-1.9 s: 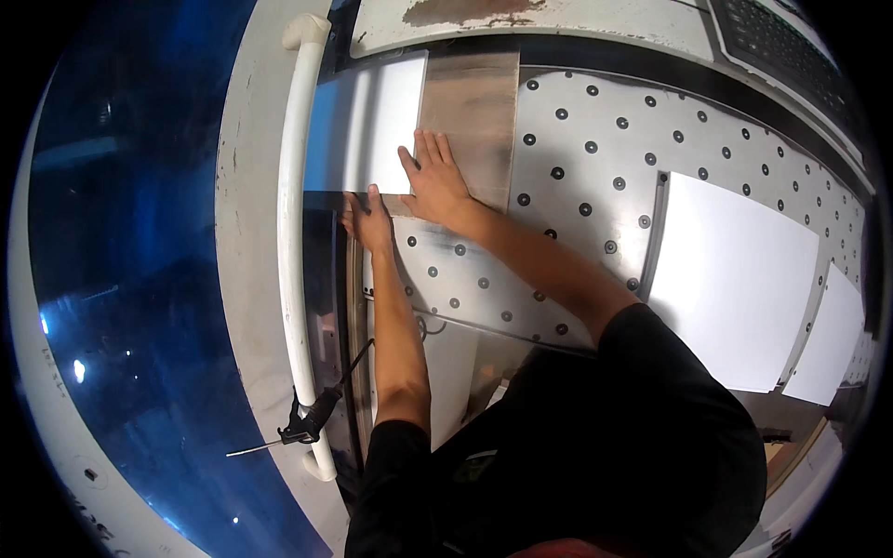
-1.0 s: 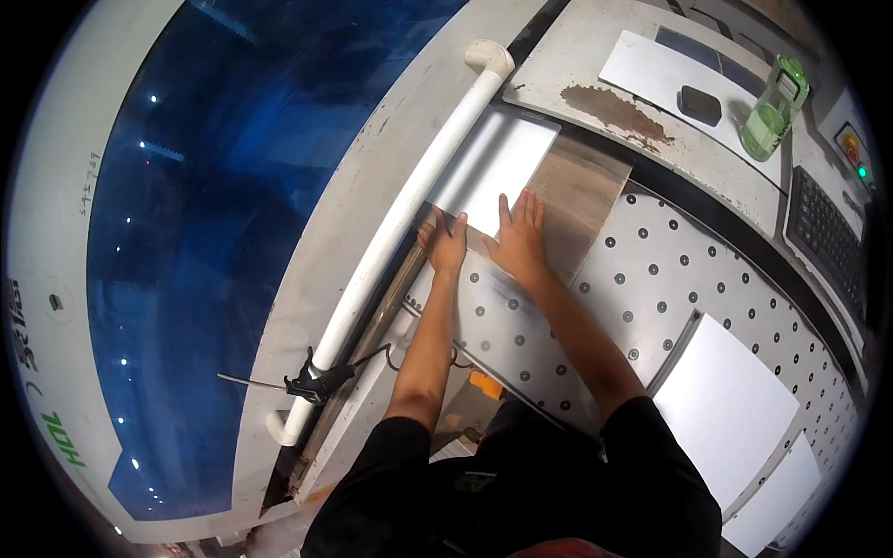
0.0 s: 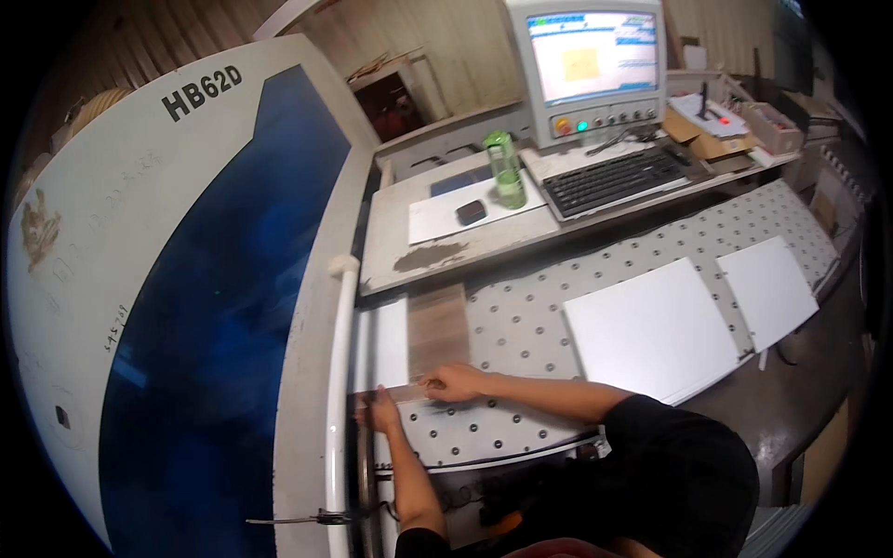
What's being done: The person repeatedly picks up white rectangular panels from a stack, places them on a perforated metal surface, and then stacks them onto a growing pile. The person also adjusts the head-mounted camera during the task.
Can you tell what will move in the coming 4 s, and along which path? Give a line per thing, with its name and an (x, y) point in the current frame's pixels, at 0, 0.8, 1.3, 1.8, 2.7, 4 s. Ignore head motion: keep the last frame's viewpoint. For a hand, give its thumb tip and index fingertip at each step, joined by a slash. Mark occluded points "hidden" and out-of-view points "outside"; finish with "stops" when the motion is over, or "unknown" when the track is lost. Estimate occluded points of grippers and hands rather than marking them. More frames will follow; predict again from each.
left hand: (387, 385)/(361, 389) (441, 435)/(436, 427) stops
right hand: (436, 391)/(430, 380) (675, 337)/(675, 331) stops

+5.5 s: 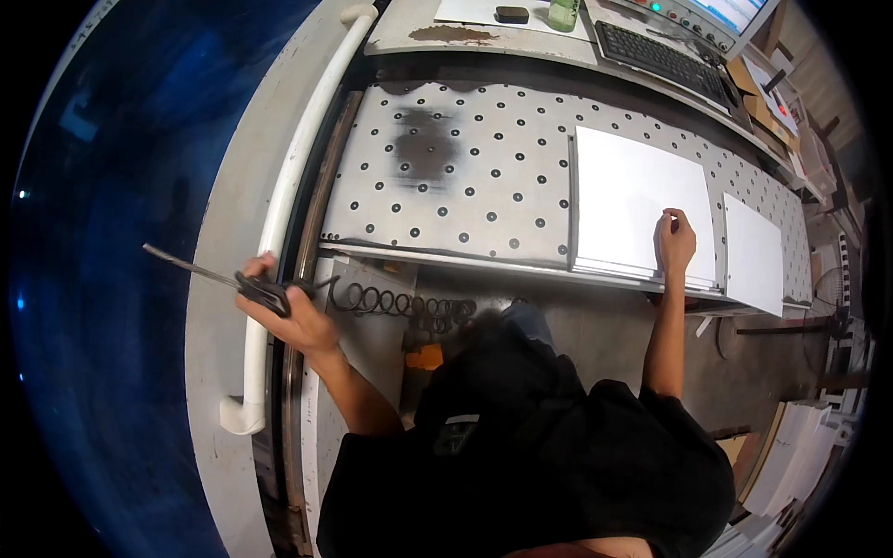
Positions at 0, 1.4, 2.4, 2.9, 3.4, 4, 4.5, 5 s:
white rectangular panel: (351, 88) (351, 88) (406, 87) (480, 89) (524, 77) (511, 77) (525, 77) (503, 119)
black air blow gun: (262, 292) (465, 301) (429, 297) (366, 247) (420, 199) (209, 301) (255, 309) (261, 313)
left hand: (294, 280)/(257, 264) (480, 303)/(479, 297) (452, 295)/(446, 299) (384, 234)/(385, 254) (443, 196)/(438, 209) (225, 263)/(219, 269) (244, 292)/(180, 345) (398, 192)/(366, 176)
right hand: (668, 214)/(668, 212) (669, 212)/(668, 209) (446, 168)/(441, 144) (531, 202)/(517, 181) (526, 201)/(516, 177) (527, 202)/(520, 175) (527, 204)/(520, 175) (503, 213)/(513, 192)

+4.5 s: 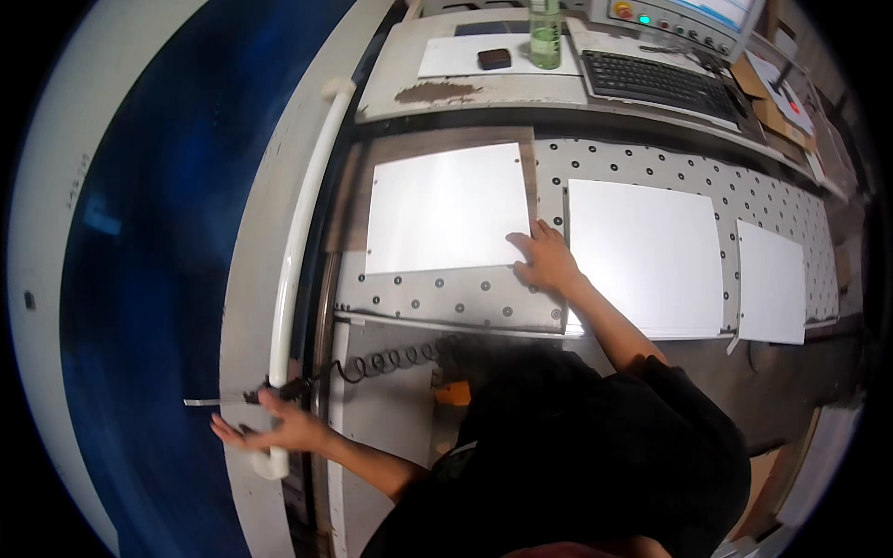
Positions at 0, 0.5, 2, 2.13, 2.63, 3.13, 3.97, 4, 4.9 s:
white rectangular panel: (448, 208) (450, 207) (687, 271) (713, 277) (757, 290) (773, 285) (769, 279) stops
brown wooden board: (433, 139) (433, 139) (433, 139) (433, 139) (433, 139) (433, 139) (433, 139) (433, 139) (422, 187)
left hand: (260, 386)/(215, 425) (401, 259)/(370, 245) (601, 325)/(597, 301) (635, 338)/(640, 313) (696, 355)/(717, 337) (686, 354)/(704, 341) (676, 343)/(691, 327) (672, 337)/(685, 320) (445, 233)/(403, 221)
right hand: (521, 265)/(513, 236) (498, 277)/(508, 253) (725, 326)/(732, 315) (747, 329)/(761, 322) (741, 329)/(752, 353) (753, 322)/(761, 342) (751, 316)/(759, 336) (751, 316)/(758, 335) (693, 287)/(713, 269)

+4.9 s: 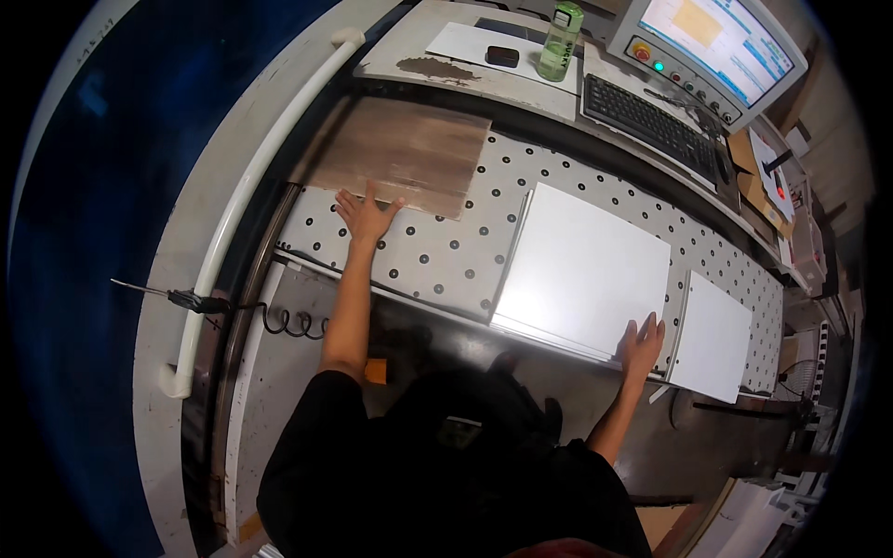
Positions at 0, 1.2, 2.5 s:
white rectangular panel: (586, 272) (431, 195) (330, 133)
brown wooden board: (398, 155) (353, 144) (399, 149)
left hand: (405, 202)/(369, 180) (323, 178)/(321, 173) (330, 175)/(296, 177)
right hand: (631, 322)/(655, 311) (486, 256)/(504, 230) (343, 184)/(347, 158)

